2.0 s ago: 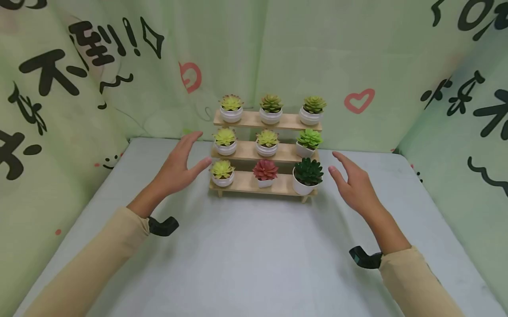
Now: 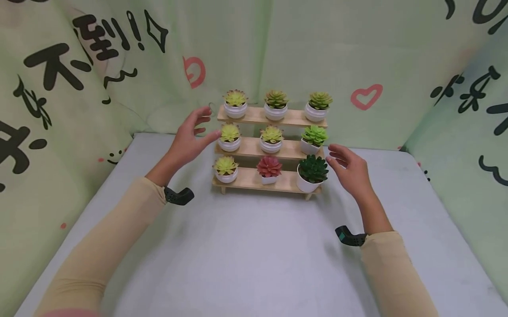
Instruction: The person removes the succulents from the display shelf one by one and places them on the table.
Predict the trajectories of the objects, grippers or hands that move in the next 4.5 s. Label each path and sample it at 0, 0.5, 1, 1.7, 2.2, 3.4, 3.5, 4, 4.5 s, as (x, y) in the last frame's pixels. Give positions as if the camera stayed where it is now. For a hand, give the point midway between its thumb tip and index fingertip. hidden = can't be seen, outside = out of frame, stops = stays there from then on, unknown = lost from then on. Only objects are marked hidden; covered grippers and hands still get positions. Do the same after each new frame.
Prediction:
left hand: (224, 122) (227, 118) (231, 114) (234, 109) (236, 106) (241, 101) stops

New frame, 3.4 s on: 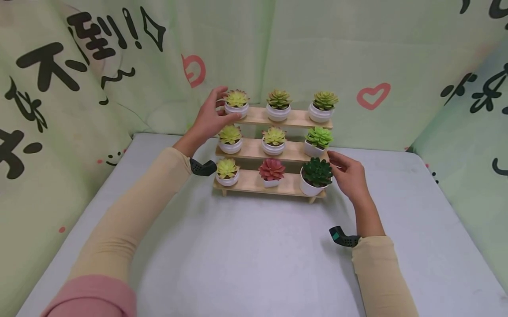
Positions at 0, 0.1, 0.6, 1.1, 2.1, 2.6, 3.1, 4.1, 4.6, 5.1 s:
red-tipped yellow-green succulent in white pot: (237, 104) (236, 104) (236, 104) (236, 104) (220, 103) (211, 103) (205, 108) (202, 118) (202, 125) (203, 130)
left hand: (242, 101) (243, 101) (244, 101) (244, 101) (229, 100) (219, 100) (214, 104) (211, 116) (211, 122) (213, 127)

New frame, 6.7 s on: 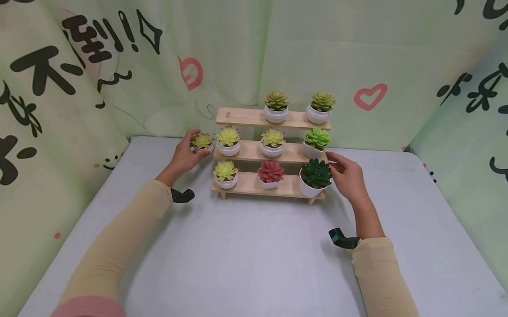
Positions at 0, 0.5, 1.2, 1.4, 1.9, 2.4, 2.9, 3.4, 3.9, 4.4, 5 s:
red-tipped yellow-green succulent in white pot: (202, 144) (205, 147) (205, 149) (205, 150) (206, 151) stops
left hand: (213, 141) (214, 145) (214, 148) (215, 149) (215, 146) (216, 143) (217, 141) (221, 138) (226, 138) (232, 140) (235, 139)

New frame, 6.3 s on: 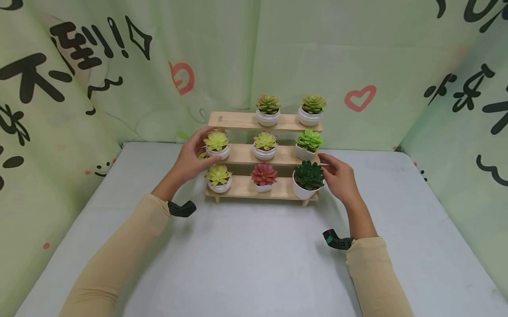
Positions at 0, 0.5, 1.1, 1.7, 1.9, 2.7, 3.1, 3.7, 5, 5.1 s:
yellow-green succulent in white pot: (217, 145) (211, 145) (207, 146) (199, 147) (199, 149) (193, 153) (190, 156) (192, 163) (192, 173) (192, 173)
left hand: (226, 142) (220, 142) (215, 143) (209, 145) (207, 145) (202, 149) (200, 153) (202, 160) (203, 169) (203, 170)

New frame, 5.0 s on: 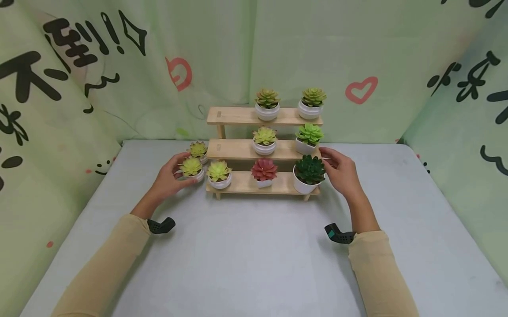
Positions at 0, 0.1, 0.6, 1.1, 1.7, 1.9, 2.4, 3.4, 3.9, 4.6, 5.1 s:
left hand: (203, 166) (203, 166) (204, 169) (203, 168) (202, 165) (202, 165) (207, 166) (217, 171) (221, 172) (226, 171) (227, 172)

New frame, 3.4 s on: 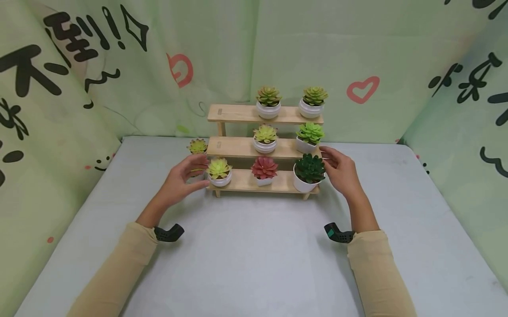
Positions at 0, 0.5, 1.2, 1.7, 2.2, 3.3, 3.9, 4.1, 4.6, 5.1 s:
yellow-green succulent in white pot: (219, 173) (219, 173) (219, 172) (220, 172) (218, 173) (203, 172) (194, 174) (192, 175) (187, 179) (185, 185)
left hand: (217, 169) (222, 170) (226, 169) (227, 170) (227, 169) (212, 168) (203, 170) (201, 171) (198, 175) (195, 181)

